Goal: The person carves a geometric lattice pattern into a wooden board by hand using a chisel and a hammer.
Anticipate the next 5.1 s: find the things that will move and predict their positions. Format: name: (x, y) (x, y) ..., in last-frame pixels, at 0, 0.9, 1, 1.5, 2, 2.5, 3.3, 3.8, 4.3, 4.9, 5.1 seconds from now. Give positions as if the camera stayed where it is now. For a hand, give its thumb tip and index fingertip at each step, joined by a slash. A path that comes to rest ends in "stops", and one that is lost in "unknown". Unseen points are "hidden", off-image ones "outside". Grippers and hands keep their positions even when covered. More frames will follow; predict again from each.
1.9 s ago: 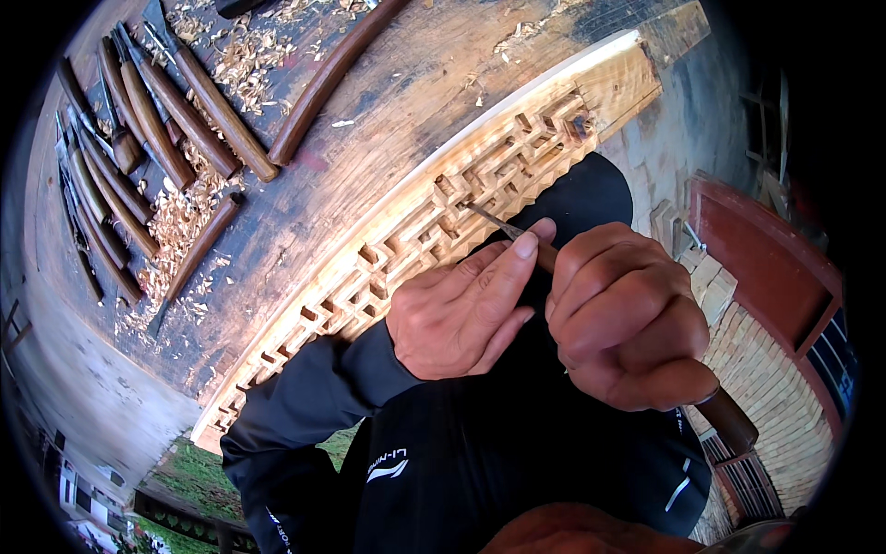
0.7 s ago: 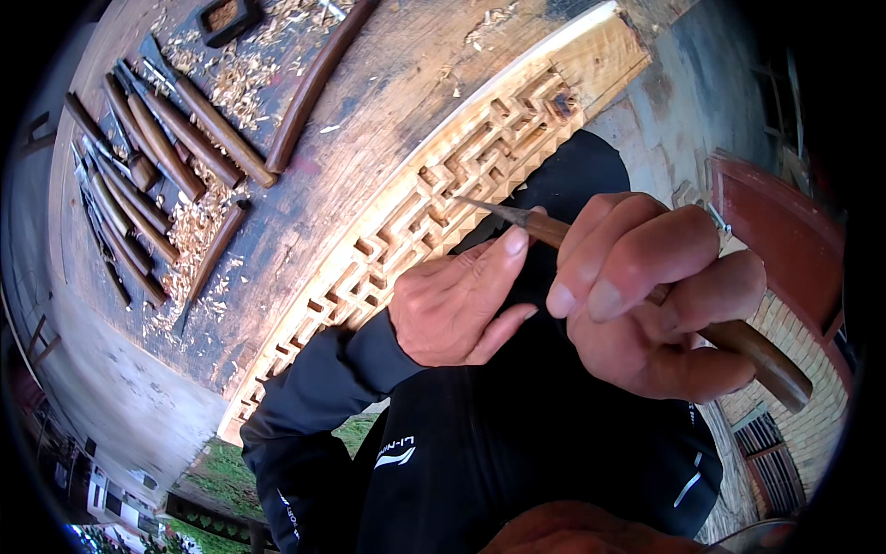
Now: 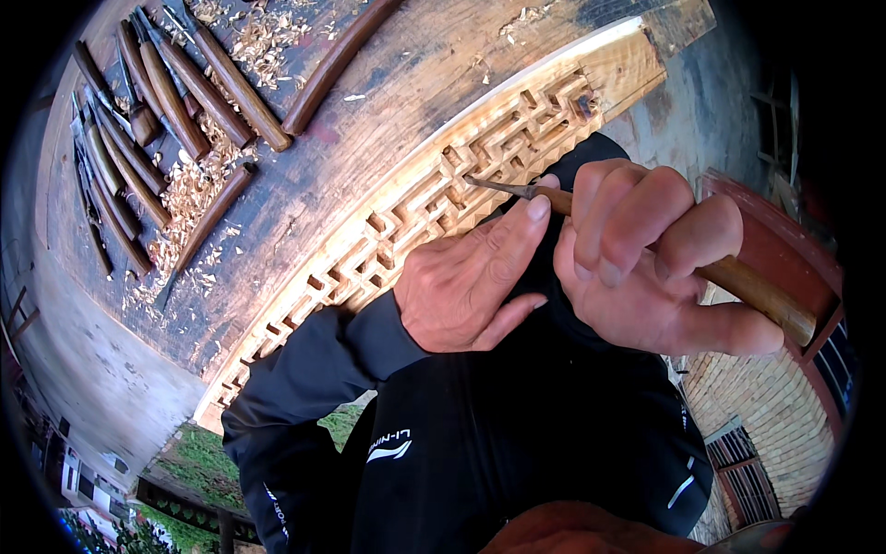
narrow chisel with brown wooden handle: (644, 235) (645, 238) (646, 243) (593, 292) (640, 243) (644, 243) (642, 252) (623, 239) (619, 287) (583, 320) (603, 302)
left hand: (540, 296)/(535, 193) (525, 293)/(531, 196) (525, 293)/(531, 199) (522, 289)/(522, 212) (524, 292)/(535, 201) (526, 292)/(557, 226) (532, 306)/(549, 199) (532, 303)/(535, 183) (531, 300)/(553, 216) (527, 295)/(541, 237) (526, 289)/(548, 231)
right hand: (754, 370)/(666, 278) (746, 370)/(655, 274) (742, 387)/(653, 290) (633, 485)/(558, 326) (711, 406)/(632, 276) (745, 394)/(658, 291) (737, 469)/(677, 333) (747, 418)/(643, 284) (728, 441)/(648, 357) (677, 453)/(600, 373) (702, 427)/(623, 357)

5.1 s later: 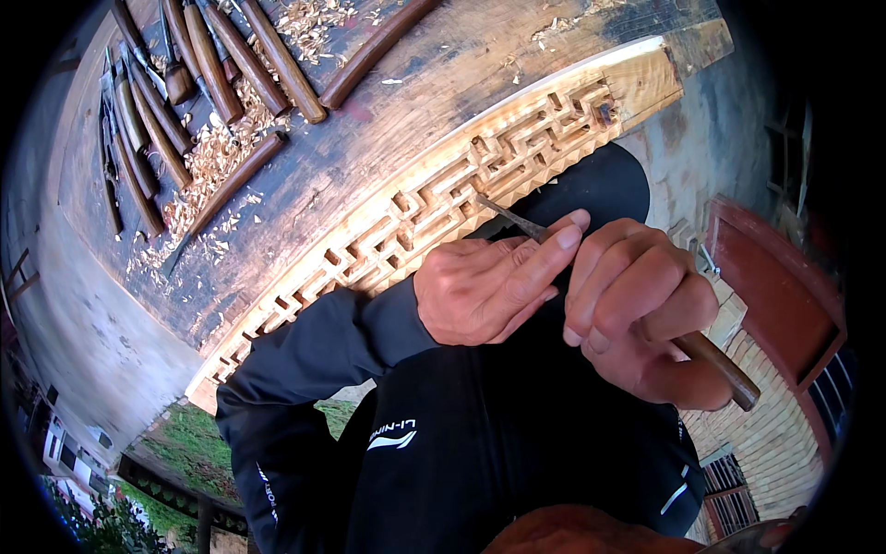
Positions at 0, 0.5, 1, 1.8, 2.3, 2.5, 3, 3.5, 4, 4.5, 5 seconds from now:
narrow chisel with brown wooden handle: (620, 285) (606, 266) (644, 277) (611, 266) (571, 306) (558, 318) (631, 264) (629, 184) (613, 141) (596, 130) (599, 140)
left hand: (540, 282)/(569, 221) (540, 272)/(562, 204) (526, 286)/(551, 227) (522, 271)/(521, 188) (512, 271)/(506, 201) (512, 272)/(499, 204) (523, 283)/(545, 203) (518, 273)/(550, 228) (508, 275)/(539, 200) (508, 272)/(542, 197) (515, 277)/(550, 245)
right hand: (713, 414)/(638, 340) (725, 343)/(642, 321) (739, 349)/(669, 311) (727, 320)/(629, 300) (674, 379)/(567, 320) (620, 403)/(543, 319) (707, 286)/(624, 261) (720, 149)/(642, 189) (685, 85)/(653, 133) (654, 70)/(634, 116) (678, 76)/(667, 120)

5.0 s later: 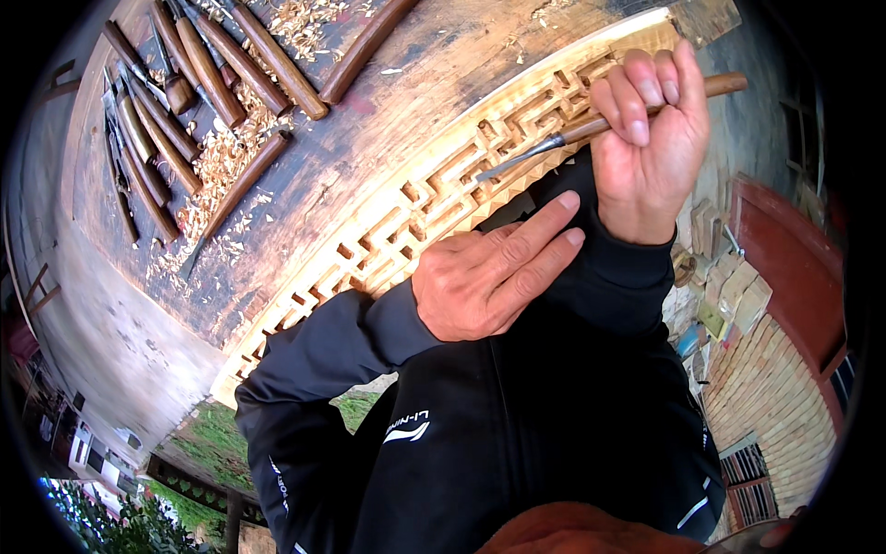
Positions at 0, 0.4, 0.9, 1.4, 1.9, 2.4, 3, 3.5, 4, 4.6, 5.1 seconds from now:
narrow chisel with brown wooden handle: (609, 119) (605, 115) (599, 115) (603, 115) (653, 288) (664, 298) (680, 224) (660, 199) (651, 183) (634, 200) (642, 210)
left hand: (533, 265)/(565, 230) (528, 257)/(561, 218) (531, 275)/(565, 261) (528, 292)/(557, 270) (539, 282)/(567, 249) (531, 293)/(570, 273) (546, 265)/(563, 237) (538, 262)/(561, 228) (533, 255)/(562, 224) (522, 263)/(552, 232) (531, 255)/(559, 236)
right hand: (684, 48)/(677, 94) (675, 46)/(657, 96) (660, 46)/(646, 93) (665, 46)/(648, 94) (753, 350)/(672, 336) (751, 403)/(688, 361) (791, 409)/(723, 298) (817, 311)/(696, 255) (809, 271)/(699, 250) (669, 323)/(660, 285) (752, 331)/(680, 285)

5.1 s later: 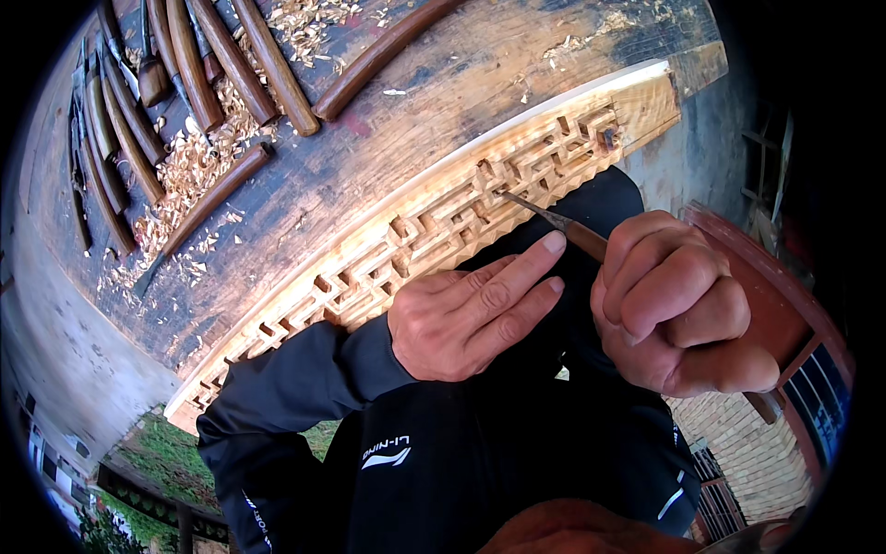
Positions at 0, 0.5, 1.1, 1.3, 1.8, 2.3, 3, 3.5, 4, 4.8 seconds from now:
narrow chisel with brown wooden handle: (644, 277) (638, 269) (672, 282) (675, 280) (672, 268) (673, 264) (640, 330) (671, 269) (641, 315) (682, 298)
left hand: (512, 294)/(545, 279) (500, 303)/(536, 272) (511, 300)/(550, 270) (512, 307)/(558, 267) (508, 298)/(555, 264) (504, 295)/(550, 265) (497, 299)/(518, 281) (514, 295)/(540, 283) (516, 298)/(549, 272) (555, 331)/(579, 223)
right hand: (729, 385)/(667, 341) (719, 386)/(664, 324) (752, 408)/(702, 328) (743, 390)/(692, 334) (757, 342)/(686, 296) (770, 311)/(682, 278) (648, 395)/(582, 310) (755, 360)/(673, 305) (686, 455)/(639, 352) (779, 417)/(707, 352)

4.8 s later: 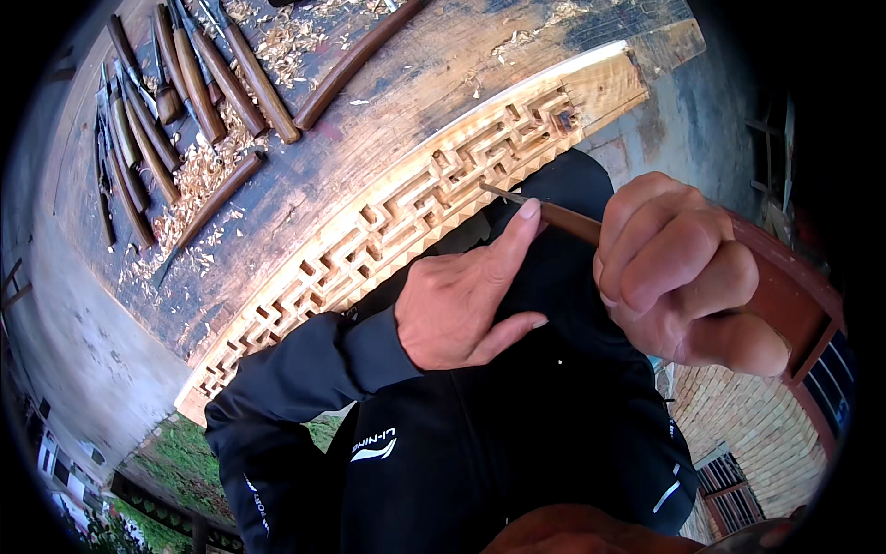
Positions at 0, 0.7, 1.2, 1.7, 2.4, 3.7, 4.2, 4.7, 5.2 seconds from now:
narrow chisel with brown wooden handle: (630, 252) (596, 219) (557, 215) (575, 209) (566, 226) (582, 203) (583, 209) (551, 238) (603, 252)
left hand: (529, 314)/(532, 201) (537, 280)/(526, 167) (533, 291)/(507, 166) (535, 293)/(508, 163) (530, 266)/(513, 165) (528, 259)/(515, 160) (530, 258)/(510, 158) (526, 259)/(509, 167) (524, 268)/(543, 197)
right hand: (771, 378)/(669, 308) (762, 385)/(649, 279) (660, 349)/(611, 281) (705, 311)/(623, 267) (682, 393)/(615, 290) (740, 281)/(642, 252) (726, 298)/(635, 234) (626, 380)/(589, 292) (726, 411)/(666, 333)

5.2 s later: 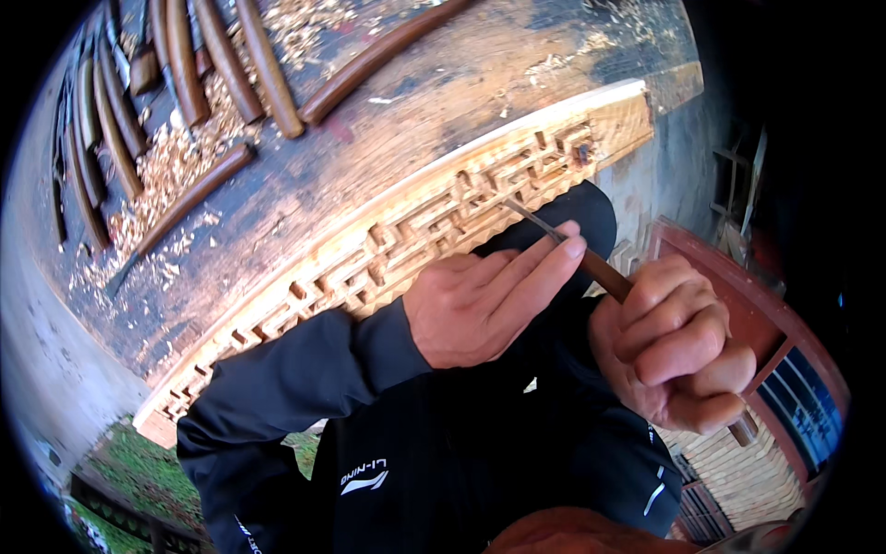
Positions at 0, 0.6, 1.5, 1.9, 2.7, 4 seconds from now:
narrow chisel with brown wooden handle: (635, 301) (685, 264) (647, 281) (644, 277) (624, 291) (643, 276)
left hand: (529, 294)/(574, 234) (581, 471)/(653, 488) (547, 314)/(569, 221) (545, 304)/(572, 210) (534, 317)/(548, 203) (530, 297)/(549, 204)
right hand: (732, 444)/(685, 379) (767, 306)/(721, 307) (776, 354)/(705, 337) (779, 352)/(695, 340) (756, 363)/(672, 346) (764, 338)/(695, 317)

